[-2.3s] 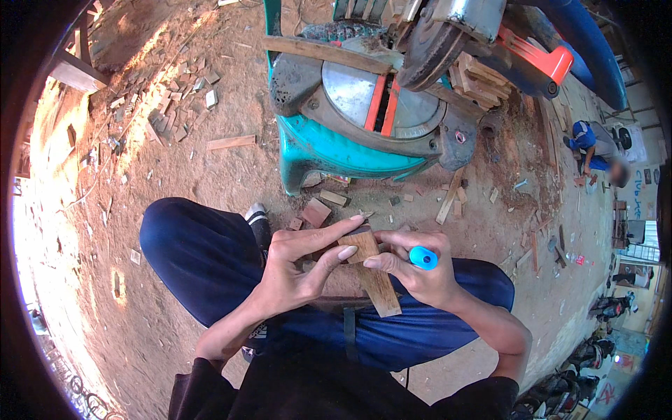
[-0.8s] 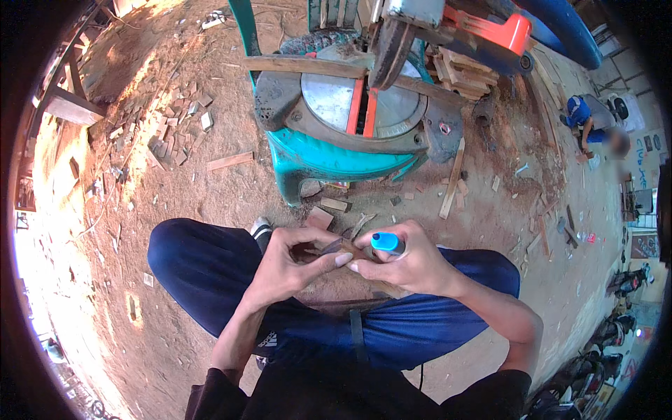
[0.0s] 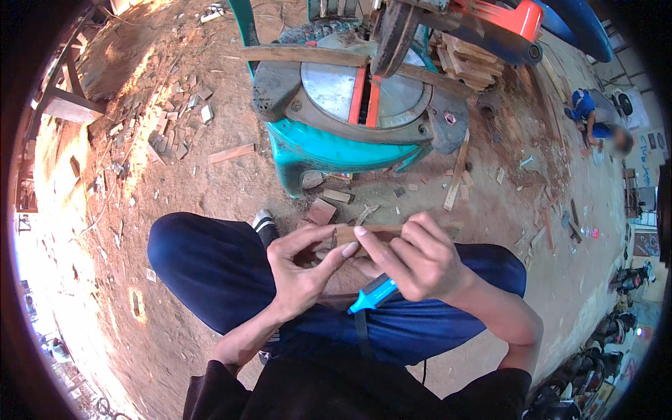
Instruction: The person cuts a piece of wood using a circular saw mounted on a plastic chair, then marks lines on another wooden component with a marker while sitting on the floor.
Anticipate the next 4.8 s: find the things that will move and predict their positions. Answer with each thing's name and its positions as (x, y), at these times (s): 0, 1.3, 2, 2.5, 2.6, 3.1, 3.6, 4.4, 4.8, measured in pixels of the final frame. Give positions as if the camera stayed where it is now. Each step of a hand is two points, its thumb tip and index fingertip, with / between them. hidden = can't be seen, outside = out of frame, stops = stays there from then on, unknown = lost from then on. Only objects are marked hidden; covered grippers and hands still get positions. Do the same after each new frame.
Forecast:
long wooden strip: (386, 233) (404, 234) (372, 203) (377, 197) (373, 198) (371, 200) (375, 203) (328, 159) (341, 166)
small wooden block: (344, 239) (334, 270) (308, 223) (321, 230) (319, 231) (313, 238) (317, 241) (260, 202) (276, 202)
blue highlighter marker: (378, 292) (376, 313) (401, 229) (384, 230) (383, 230) (371, 240) (371, 241) (355, 269) (392, 244)
left hand: (344, 248)/(336, 232) (353, 270)/(348, 242) (302, 224)/(303, 206) (318, 232)/(308, 210) (317, 237)/(303, 212) (316, 248)/(297, 221) (319, 253)/(301, 223) (239, 203)/(256, 189) (259, 203)/(274, 189)
right hand: (371, 258)/(363, 225) (381, 269)/(372, 238) (387, 254)/(400, 201) (384, 245)/(383, 209) (383, 243)/(382, 209) (380, 259)/(374, 234) (378, 259)/(374, 234) (371, 280)/(350, 256) (398, 250)/(393, 228)

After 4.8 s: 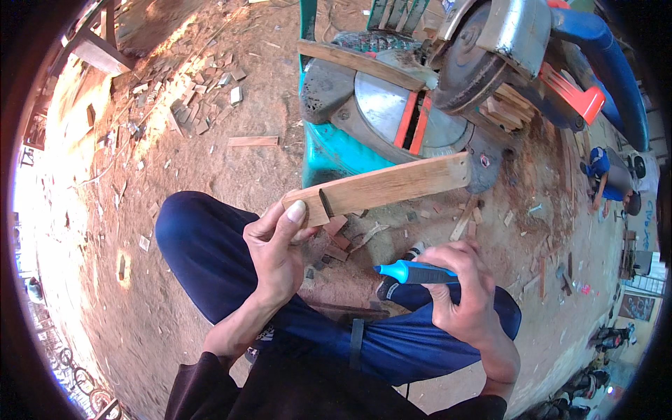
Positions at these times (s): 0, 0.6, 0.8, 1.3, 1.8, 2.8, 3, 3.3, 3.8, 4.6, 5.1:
long wooden strip: (380, 187) (399, 233) (389, 234) (381, 239) (377, 254) (380, 261) (382, 262) (382, 262) (372, 248) (381, 252) (377, 257)
small wooden block: (307, 208) (341, 238) (347, 238) (357, 239) (375, 264) (380, 273) (383, 275) (385, 275) (379, 259) (377, 259) (382, 269)
blue highlighter marker: (416, 273) (454, 269) (448, 279) (432, 284) (384, 323) (401, 330) (405, 330) (405, 331) (400, 318) (385, 307) (389, 317)
left hand: (290, 205)/(307, 194) (336, 242)/(332, 215) (342, 237)/(329, 210) (351, 240)/(318, 213) (372, 267)/(345, 235) (382, 278)/(361, 240) (383, 286)/(365, 244) (384, 285)/(367, 246) (374, 264)/(363, 248) (367, 258)/(360, 247) (377, 270)/(362, 257)
right hand: (419, 279)/(421, 259) (432, 253)/(461, 255) (430, 257)/(458, 267) (415, 266)/(440, 274) (387, 285)/(407, 295) (388, 287)/(415, 299) (388, 287)/(415, 298) (391, 290)/(406, 289) (386, 280)/(414, 287) (390, 279)/(407, 283) (389, 285)/(411, 291)

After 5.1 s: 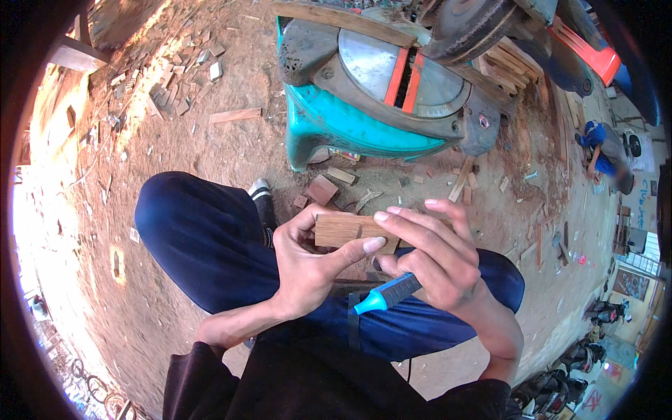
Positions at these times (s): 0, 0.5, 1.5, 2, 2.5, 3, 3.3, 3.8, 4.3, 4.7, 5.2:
long wooden strip: (372, 228) (374, 228) (377, 230) (376, 230) (377, 230) (378, 230) (378, 229) (375, 229) (377, 230) (381, 184) (367, 177)
small wooden block: (378, 240) (380, 240) (383, 242) (383, 241) (385, 241) (386, 240) (386, 240) (383, 240) (384, 240) (336, 191) (326, 189)
blue highlighter marker: (388, 294) (392, 298) (392, 299) (394, 296) (397, 295) (398, 296) (397, 297) (392, 298) (393, 296) (515, 265) (483, 192)
left hand: (373, 242)/(354, 228) (376, 244)/(361, 223) (378, 247)/(364, 229) (380, 251)/(363, 222) (382, 253)/(363, 223) (382, 253)/(364, 224) (379, 245)/(359, 236) (379, 244)/(358, 235) (379, 244)/(370, 227) (327, 183)/(338, 180) (313, 182)/(318, 173)
right hand: (387, 259)/(411, 264) (390, 259)/(415, 266) (390, 260)/(414, 267) (390, 260)/(411, 262) (390, 260)/(415, 264) (389, 260)/(417, 266) (388, 259)/(417, 266) (388, 258)/(415, 266) (390, 259)/(414, 265) (467, 275)/(478, 238) (481, 213)/(474, 177)

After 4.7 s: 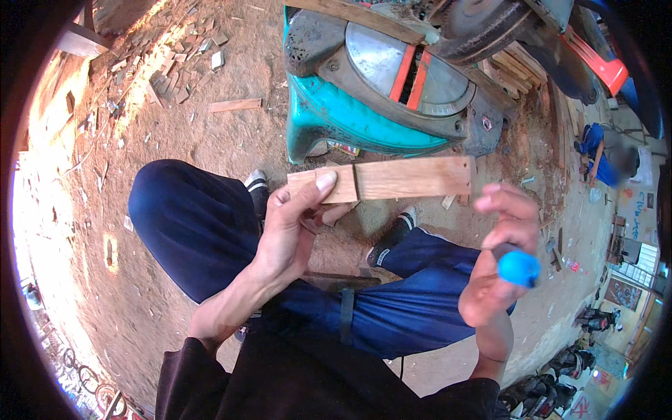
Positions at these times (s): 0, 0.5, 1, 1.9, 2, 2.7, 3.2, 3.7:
long wooden strip: (382, 180) (368, 171) (370, 189) (375, 196) (360, 182) (343, 161) (370, 216) (359, 205)
small wooden block: (336, 185) (326, 182) (335, 206) (342, 213) (323, 195) (302, 173) (367, 227) (400, 224)
blue highlighter marker: (516, 266) (486, 192) (407, 220) (402, 222) (373, 235) (405, 256) (396, 282) (432, 273)
left hand: (328, 176)/(338, 174) (314, 174)/(319, 165) (329, 218)/(308, 188) (335, 225)/(313, 194) (320, 208)/(300, 183) (284, 169)/(291, 158) (361, 228)/(349, 210) (318, 182)/(333, 182)
right hand: (468, 273)/(479, 238) (482, 213)/(477, 176) (409, 234)/(412, 201) (406, 238)/(407, 201) (403, 255)/(391, 225) (420, 254)/(423, 248) (386, 252)/(384, 209) (406, 248)/(412, 204)

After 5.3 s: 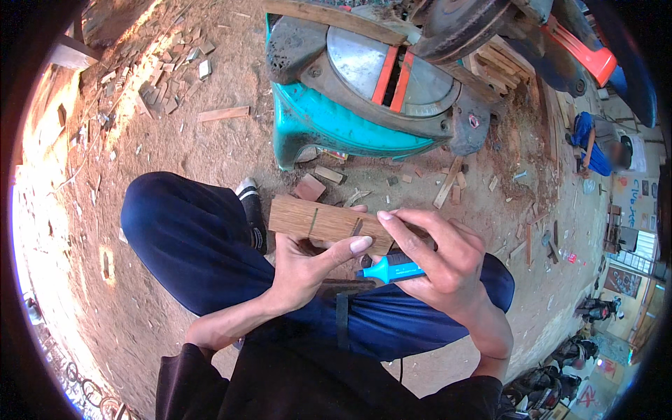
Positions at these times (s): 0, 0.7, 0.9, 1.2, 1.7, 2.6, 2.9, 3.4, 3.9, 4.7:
long wooden strip: (342, 222) (343, 222) (343, 223) (342, 224) (329, 206) (340, 236) (342, 242) (340, 237) (306, 203) (304, 205)
small wooden block: (374, 237) (376, 238) (376, 238) (374, 239) (331, 208) (361, 246) (361, 251) (359, 248) (296, 213) (300, 221)
blue highlighter marker: (395, 269) (397, 269) (397, 270) (395, 271) (466, 287) (384, 272) (382, 280) (382, 283) (408, 226) (397, 235)
left hand: (362, 242)/(355, 211) (361, 241)/(358, 210) (361, 240)/(359, 212) (362, 240)/(356, 216) (314, 206)/(312, 192) (352, 251)/(341, 220) (346, 255)/(337, 223) (342, 252)/(332, 222) (282, 209)/(274, 182) (287, 217)/(282, 188)
right hand: (392, 262)/(383, 212) (387, 263)/(380, 214) (388, 262)/(381, 214) (389, 263)/(379, 215) (405, 262)/(445, 232) (390, 257)/(385, 206) (399, 260)/(379, 220) (393, 261)/(381, 215) (402, 250)/(411, 221) (384, 253)/(392, 211)

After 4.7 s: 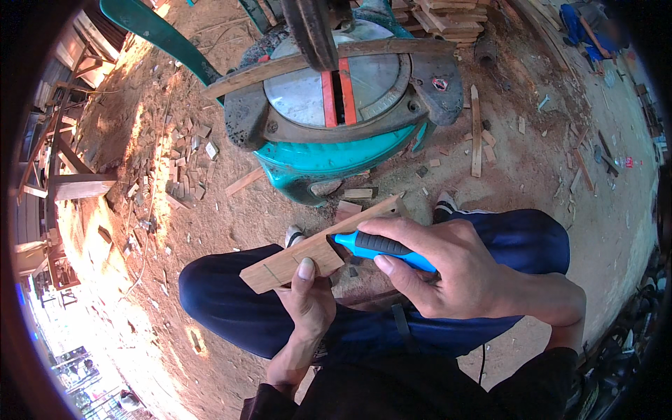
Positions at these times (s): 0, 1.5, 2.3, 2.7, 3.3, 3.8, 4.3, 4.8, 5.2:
long wooden strip: (317, 244) (317, 235) (345, 249) (341, 240) (331, 242) (325, 237) (325, 242) stops
small wooden block: (318, 258) (311, 242) (369, 250) (387, 228) (381, 237) (378, 234) (379, 238) stops
blue highlighter marker: (385, 249) (411, 245) (401, 285) (431, 251) (421, 248) (415, 246) (413, 249) stops
left hand: (300, 262)/(296, 235) (294, 247)/(291, 232) (357, 253)/(344, 238) (311, 235)/(330, 228) (298, 238)/(320, 229) (334, 248)/(343, 228) (364, 253)/(344, 229) (361, 254)/(346, 234) (367, 256)/(344, 230)
right hand: (380, 270)/(369, 230) (417, 273)/(408, 242) (388, 274)/(372, 223) (407, 253)/(392, 211) (406, 257)/(387, 222) (404, 252)/(380, 215) (402, 257)/(377, 221) (394, 258)/(374, 226) (391, 258)/(373, 227)

